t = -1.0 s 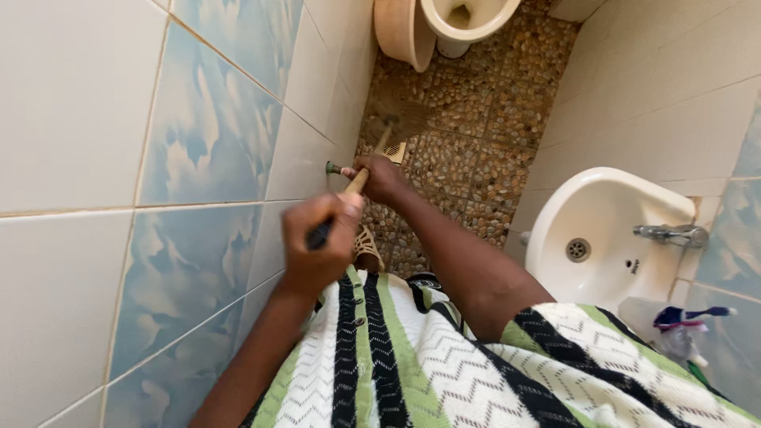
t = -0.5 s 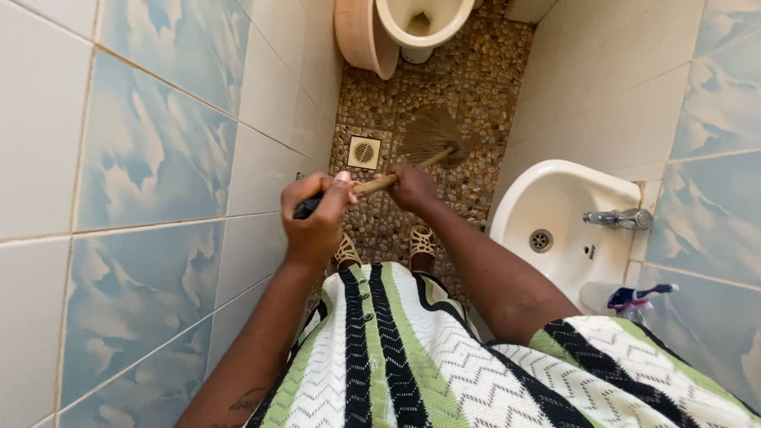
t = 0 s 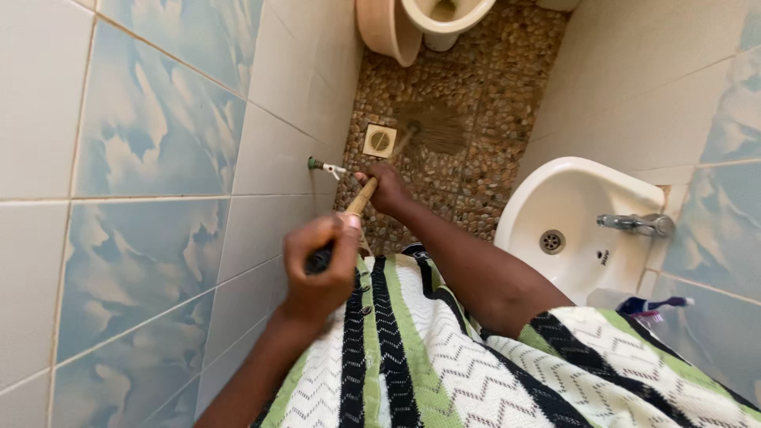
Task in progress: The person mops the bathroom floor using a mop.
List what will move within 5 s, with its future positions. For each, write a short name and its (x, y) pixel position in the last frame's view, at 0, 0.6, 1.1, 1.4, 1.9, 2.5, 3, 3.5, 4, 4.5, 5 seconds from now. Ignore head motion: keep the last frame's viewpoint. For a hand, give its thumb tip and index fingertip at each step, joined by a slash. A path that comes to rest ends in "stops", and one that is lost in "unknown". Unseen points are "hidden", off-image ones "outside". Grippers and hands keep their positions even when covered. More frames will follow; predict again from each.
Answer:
string mop with wooden handle: (373, 183) (357, 224) (355, 254) (346, 256) (315, 309) (373, 289) (381, 286) (384, 304) (297, 310) (347, 318) (399, 314)
left hand: (347, 225)/(349, 238) (339, 269)/(335, 301) (313, 308)/(318, 320) (320, 338)/(307, 350) (267, 353)/(246, 381) (386, 386)/(361, 397) (338, 314)/(333, 335) (329, 356)/(324, 375) (273, 427)/outside (289, 378)/(274, 394) (363, 357)/(352, 379)
right hand: (359, 177)/(370, 182) (332, 225)/(351, 231) (344, 240)/(350, 244) (354, 235)/(357, 226) (313, 297)/(319, 291) (359, 267)/(363, 272) (371, 266)/(375, 270) (381, 281)/(387, 280) (297, 279)/(310, 279) (341, 296)/(348, 294) (389, 286)/(399, 291)

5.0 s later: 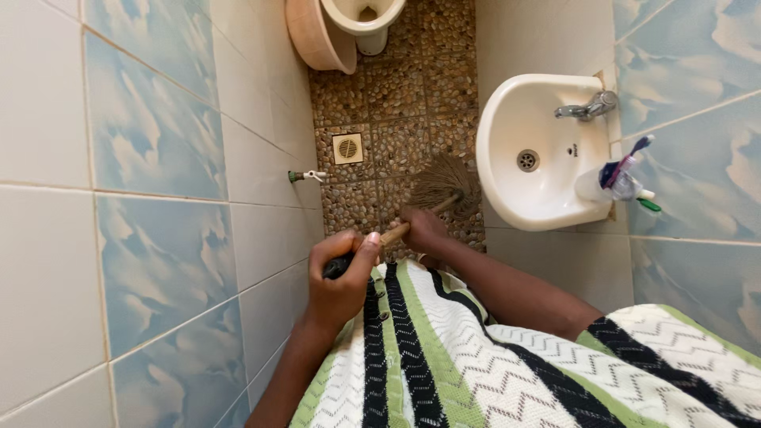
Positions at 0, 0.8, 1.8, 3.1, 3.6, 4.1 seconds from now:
string mop with wooden handle: (403, 228) (413, 215) (413, 203) (391, 276) (433, 261) (430, 291)
left hand: (373, 239)/(371, 264) (381, 196)/(376, 223) (407, 207)/(391, 233) (359, 253)/(348, 283) (456, 342)/(432, 363) (409, 303)/(411, 330)
right hand: (391, 228)/(402, 230) (401, 216)/(410, 226) (395, 203)/(400, 199) (379, 263)/(380, 263) (410, 242)/(414, 241) (411, 274)/(414, 277)

